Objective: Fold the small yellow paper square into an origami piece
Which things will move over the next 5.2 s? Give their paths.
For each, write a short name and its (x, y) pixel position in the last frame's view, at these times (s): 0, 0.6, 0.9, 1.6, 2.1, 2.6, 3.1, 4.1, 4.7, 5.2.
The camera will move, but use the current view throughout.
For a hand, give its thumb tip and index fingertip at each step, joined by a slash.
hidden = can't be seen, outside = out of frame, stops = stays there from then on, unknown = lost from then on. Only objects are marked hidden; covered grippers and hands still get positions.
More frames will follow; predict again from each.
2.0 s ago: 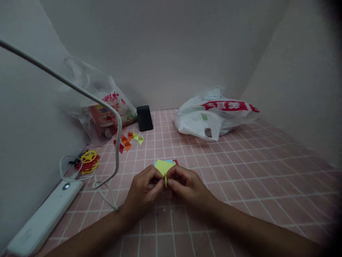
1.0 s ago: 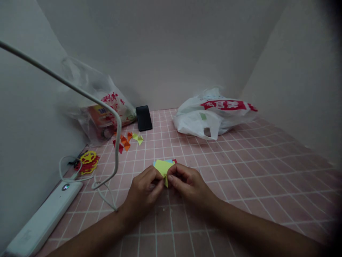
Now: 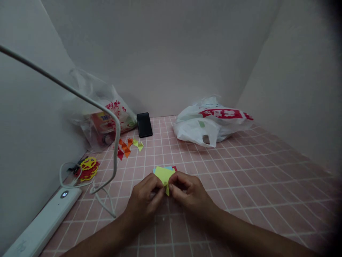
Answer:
left hand: (162, 188)/(163, 194) (162, 187)/(163, 193) (162, 187)/(163, 194) (164, 188)/(162, 192) (164, 186)/(162, 191) (163, 187)/(165, 190) (166, 187)/(165, 187) (166, 187)/(165, 187) (166, 188)/(165, 188) (163, 182)/(160, 183)

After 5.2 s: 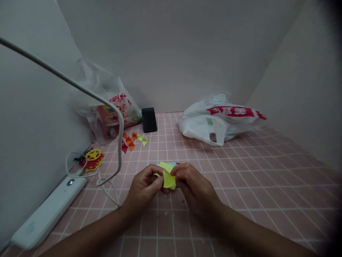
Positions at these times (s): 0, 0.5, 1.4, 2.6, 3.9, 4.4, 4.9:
small yellow origami paper: (169, 181) (167, 180) (166, 181) (170, 183) (170, 189) (172, 193) (172, 193)
right hand: (179, 180)/(176, 188) (173, 184)/(170, 190) (170, 199)/(163, 197) (171, 185)/(166, 187) (168, 180)/(173, 183) (168, 182)/(172, 183) (169, 182)/(174, 186)

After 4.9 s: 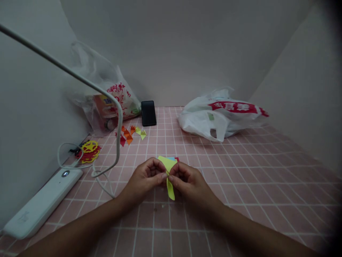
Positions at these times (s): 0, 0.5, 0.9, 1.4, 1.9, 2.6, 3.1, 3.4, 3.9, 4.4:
left hand: (169, 175)/(164, 171) (169, 174)/(166, 174) (168, 174)/(165, 175) (169, 175)/(166, 175) (169, 176)/(166, 177) (169, 177)/(166, 177) (168, 177)/(168, 177) (167, 178)/(166, 179) (170, 177)/(168, 179) (169, 174)/(170, 175)
right hand: (167, 176)/(172, 180) (168, 177)/(173, 181) (168, 175)/(172, 180) (169, 175)/(171, 181) (170, 176)/(171, 182) (171, 179)/(172, 185) (169, 180)/(171, 185) (170, 180)/(172, 188) (170, 180)/(174, 188) (171, 178)/(174, 185)

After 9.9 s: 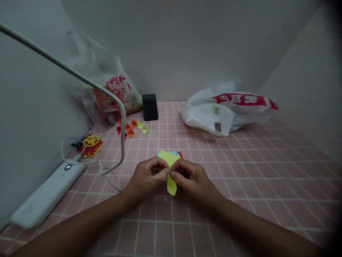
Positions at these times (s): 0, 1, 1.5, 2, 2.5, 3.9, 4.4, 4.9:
small yellow origami paper: (171, 183) (171, 181) (171, 182) (172, 183) (171, 182) (170, 178) (171, 181) (169, 166)
left hand: (170, 172)/(169, 172) (171, 169)/(170, 171) (171, 169)/(170, 171) (171, 170)/(171, 171) (169, 170)/(169, 171) (171, 171)/(169, 165) (169, 170)/(169, 170) (161, 162)/(158, 163)

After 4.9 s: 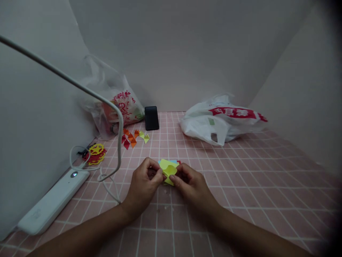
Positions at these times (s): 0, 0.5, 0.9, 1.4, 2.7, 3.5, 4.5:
small yellow origami paper: (169, 174) (172, 176) (173, 176) (171, 174) (171, 182) stops
left hand: (162, 171)/(159, 171) (166, 176)/(163, 175) (170, 181)/(164, 178) (171, 179)/(165, 177) (173, 173)/(169, 177) stops
right hand: (171, 176)/(174, 180) (177, 174)/(177, 169) (179, 173)/(179, 169) (172, 174)/(174, 167) (172, 174)/(173, 178) stops

